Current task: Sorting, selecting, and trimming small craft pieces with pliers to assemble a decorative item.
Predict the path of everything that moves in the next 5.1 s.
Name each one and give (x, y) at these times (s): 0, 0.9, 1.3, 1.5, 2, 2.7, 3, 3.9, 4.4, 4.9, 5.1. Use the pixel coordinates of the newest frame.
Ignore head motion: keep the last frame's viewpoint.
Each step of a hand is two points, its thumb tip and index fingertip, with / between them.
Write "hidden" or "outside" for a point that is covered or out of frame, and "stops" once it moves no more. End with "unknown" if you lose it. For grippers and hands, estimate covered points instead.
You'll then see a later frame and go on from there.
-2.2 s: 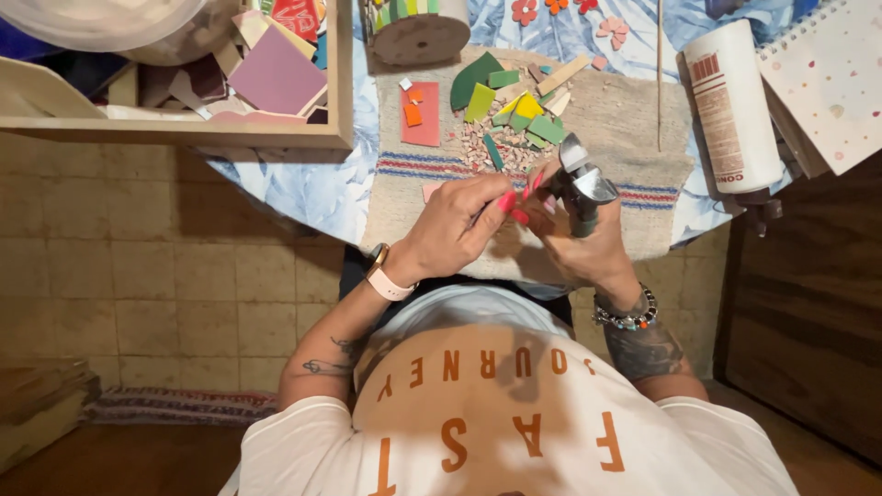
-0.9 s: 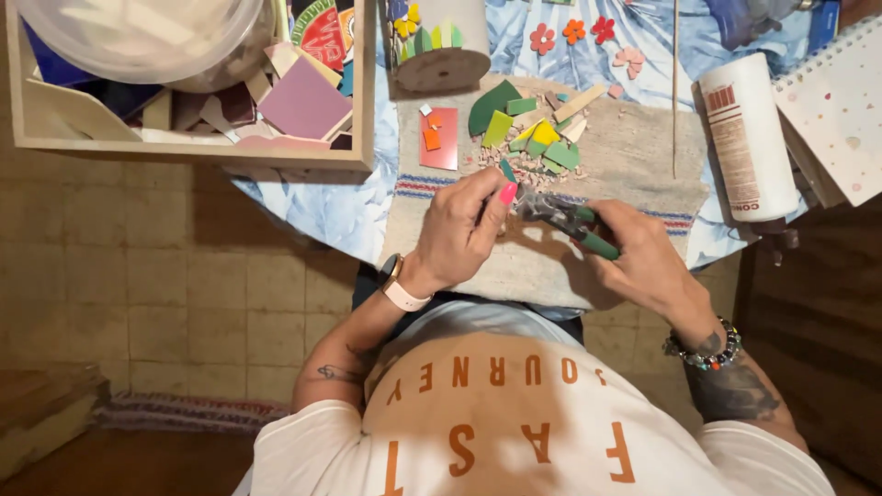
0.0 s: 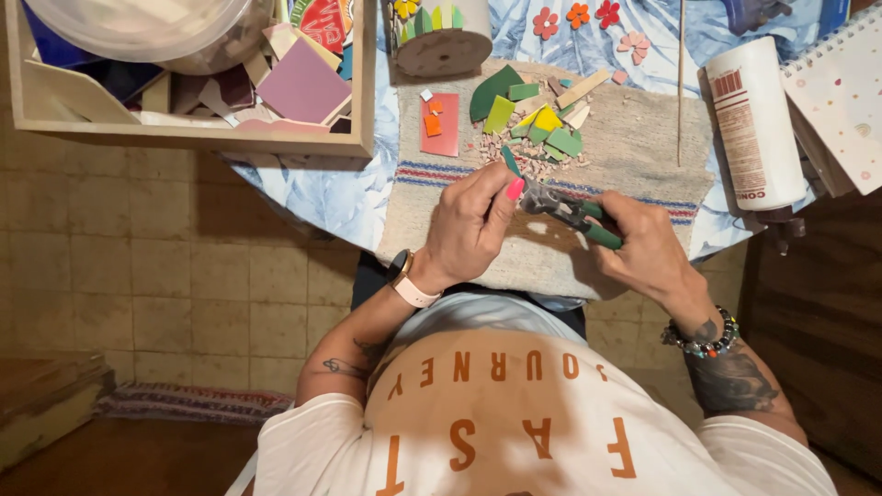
green-handled tile nippers: (569, 214) (619, 197) (604, 196) (607, 199) (595, 196) (603, 196) (607, 195) (612, 203) (626, 198) (584, 211) (576, 212)
small pink tile petal: hidden (519, 187) (530, 188) (546, 191) (557, 198) hidden hidden hidden hidden hidden hidden
left hand: (514, 185)/(515, 203) (516, 168)/(532, 172) (523, 172)/(546, 174) (531, 182)/(560, 173) (531, 200)/(563, 179) (548, 199)/(566, 188) (546, 195)/(557, 184) (545, 192)/(558, 203) (555, 213)/(545, 237) (516, 184)/(518, 208) (520, 184)/(521, 203)
right hand: (591, 232)/(587, 216) (587, 219)/(588, 207) (582, 216)/(586, 206) (556, 220)/(576, 201) (552, 209)/(576, 191) (563, 208)/(584, 188) (561, 206)/(593, 183) (555, 219)/(582, 194) (558, 235)/(582, 203) (591, 235)/(593, 205) (582, 239)/(587, 204)

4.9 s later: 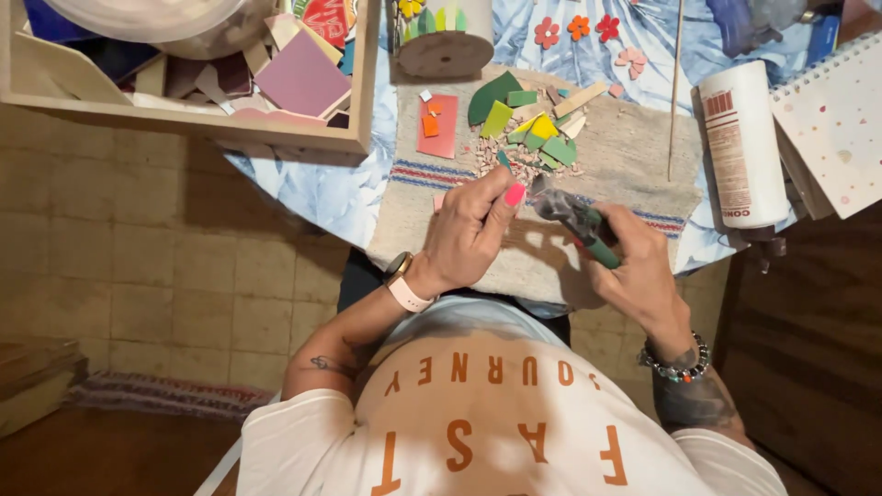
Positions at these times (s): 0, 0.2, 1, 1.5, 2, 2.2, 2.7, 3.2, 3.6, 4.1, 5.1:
left hand: (511, 189)/(512, 213) (515, 189)/(515, 208) (516, 187)/(513, 202) (517, 185)/(514, 200) (516, 193)/(507, 209) (515, 193)/(509, 208) (512, 200)/(507, 216) (512, 200)/(508, 213) (507, 199)/(513, 198) (520, 206)/(506, 218) (524, 209)/(509, 216)
right hand: (581, 244)/(585, 214) (573, 248)/(579, 213) (579, 249)/(573, 212) (582, 245)/(578, 222) (585, 239)/(586, 211) (584, 233)/(587, 206) (585, 238)/(587, 216) (587, 241)/(585, 219) (613, 251)/(600, 210) (603, 247)/(600, 214) (606, 244)/(599, 216)

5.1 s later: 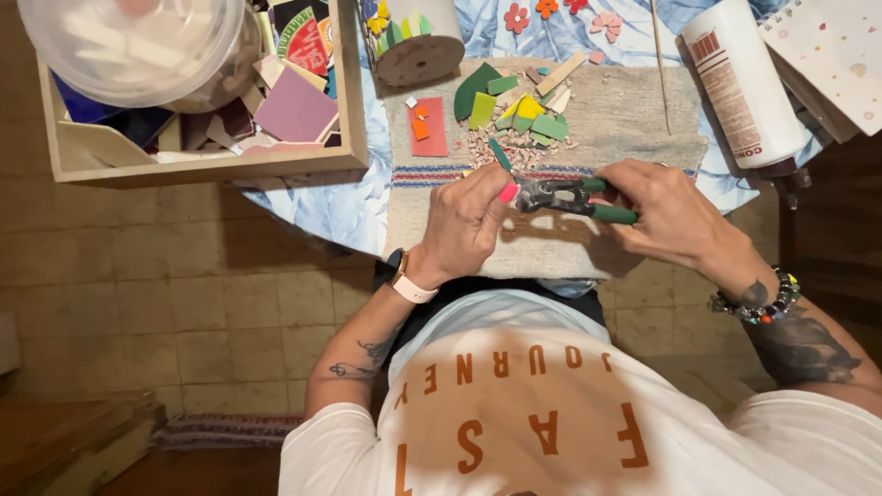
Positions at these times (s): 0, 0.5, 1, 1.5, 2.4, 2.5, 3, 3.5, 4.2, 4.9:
left hand: (509, 190)/(500, 201) (508, 198)/(501, 202) (508, 201)/(506, 202) (508, 200)/(504, 202) (507, 202)/(504, 200) (507, 203)/(504, 205) (511, 206)/(507, 212) (507, 196)/(502, 199) (509, 198)/(506, 200) (522, 209)/(519, 210)
right hand: (608, 212)/(597, 186) (608, 216)/(595, 189) (609, 220)/(597, 191) (611, 219)/(600, 196) (611, 225)/(594, 193) (609, 222)/(592, 192) (609, 219)/(609, 211) (607, 222)/(590, 190) (607, 222)/(597, 203) (582, 229)/(616, 171)

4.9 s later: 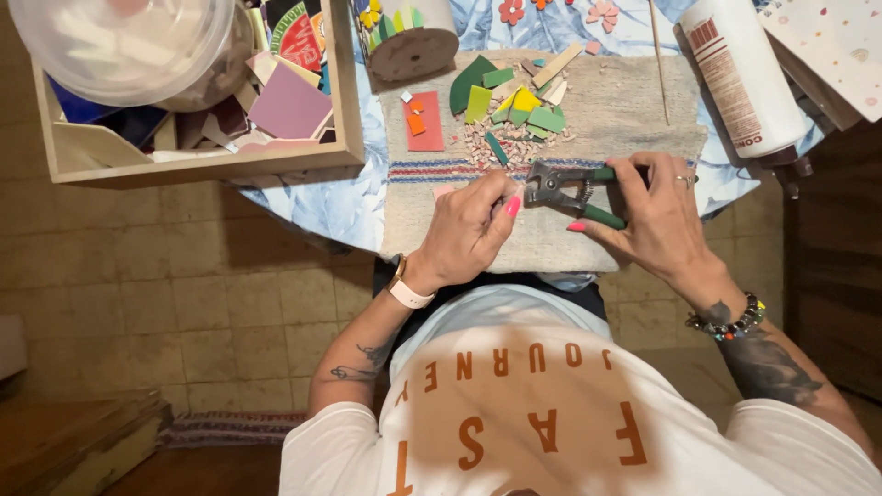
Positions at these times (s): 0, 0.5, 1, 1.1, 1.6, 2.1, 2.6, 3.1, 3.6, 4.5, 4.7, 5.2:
green-handled tile nippers: (576, 193) (575, 195) (585, 212) stops
small pink tile petal: (517, 193) (536, 189) (586, 157) (591, 140) (614, 16) (585, 19) stops
left hand: (516, 202)/(514, 202) (533, 194)/(531, 203) (578, 171)/(571, 172) (581, 153)/(576, 156) (561, 105)/(549, 91) (557, 131)/(555, 116) (558, 131)/(552, 121) (560, 134)/(554, 125) (559, 132)/(552, 126) (551, 137)/(546, 131) stops
right hand: (579, 222)/(612, 162) (578, 226)/(612, 159) (594, 180)/(601, 142) (593, 154)/(591, 134) (627, 17)/(625, 11) (593, 23)/(595, 27) (599, 22)/(597, 25) (603, 14)/(599, 13) (598, 17)/(592, 13) (597, 26)/(592, 18) stops

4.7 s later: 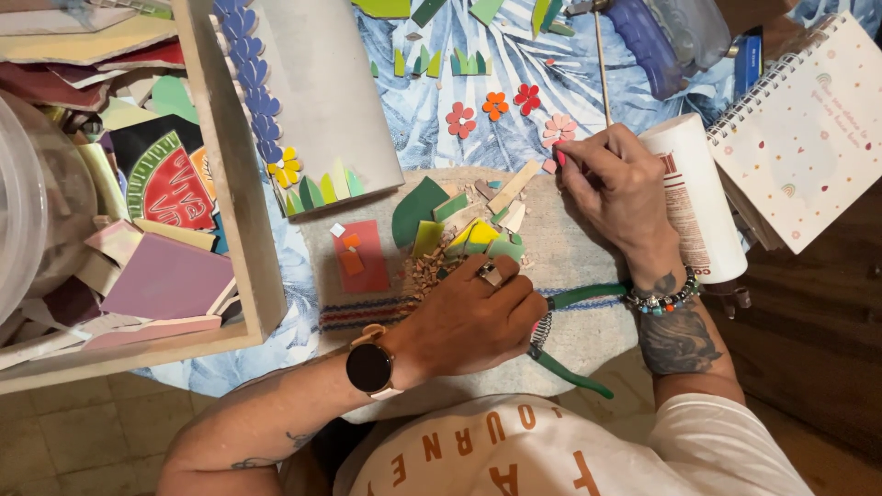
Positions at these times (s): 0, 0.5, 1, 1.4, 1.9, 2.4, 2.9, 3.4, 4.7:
small pink tile petal: (554, 143) (554, 144) (610, 125) (572, 133) (548, 140) (547, 142) (545, 146) (566, 164) hidden
left hand: (530, 316)/(524, 312) (531, 314)/(522, 313) (532, 316)/(523, 317) (533, 317)/(526, 316) (531, 321)/(525, 316) (532, 324)/(527, 314) (533, 321)/(529, 310) (532, 314)/(525, 300) (493, 468)/(501, 458)
right hand: (566, 153)/(559, 145) (566, 154)/(560, 145) (624, 131)/(620, 122) (587, 141)/(587, 131) (563, 151)/(555, 145) (560, 152)/(553, 144) (556, 154)/(554, 146) (568, 171)/(583, 163) (551, 399)/(581, 386)

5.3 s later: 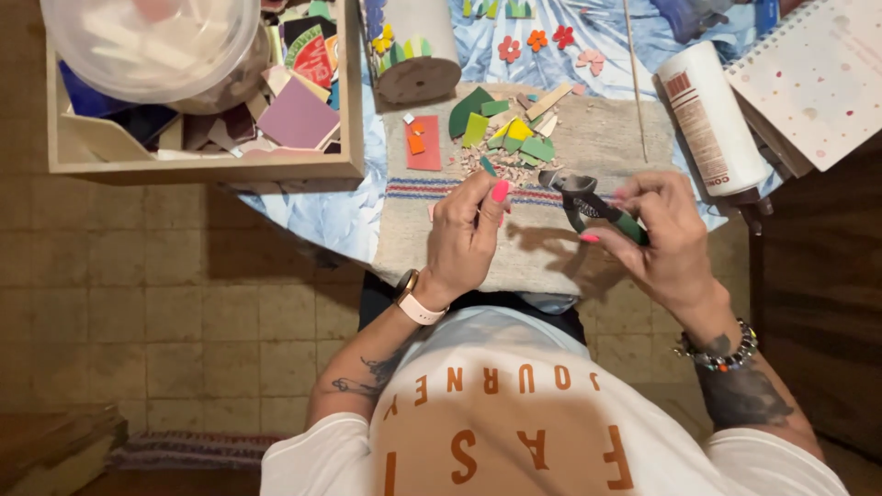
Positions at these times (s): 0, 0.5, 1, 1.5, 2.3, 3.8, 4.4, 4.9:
green-handled tile nippers: (595, 209) (583, 211) (569, 212) (566, 211) (573, 216) (560, 213) stops
left hand: (499, 186)/(506, 209) (496, 197)/(494, 216) (497, 199)/(498, 214) (492, 202)/(494, 211) (496, 205)/(497, 217) (485, 207)/(489, 216) stops
right hand: (589, 228)/(622, 218) (591, 239)/(583, 205) (584, 244)/(572, 206) (582, 243)/(573, 201) (585, 239)/(579, 213) (572, 228)/(568, 206) stops

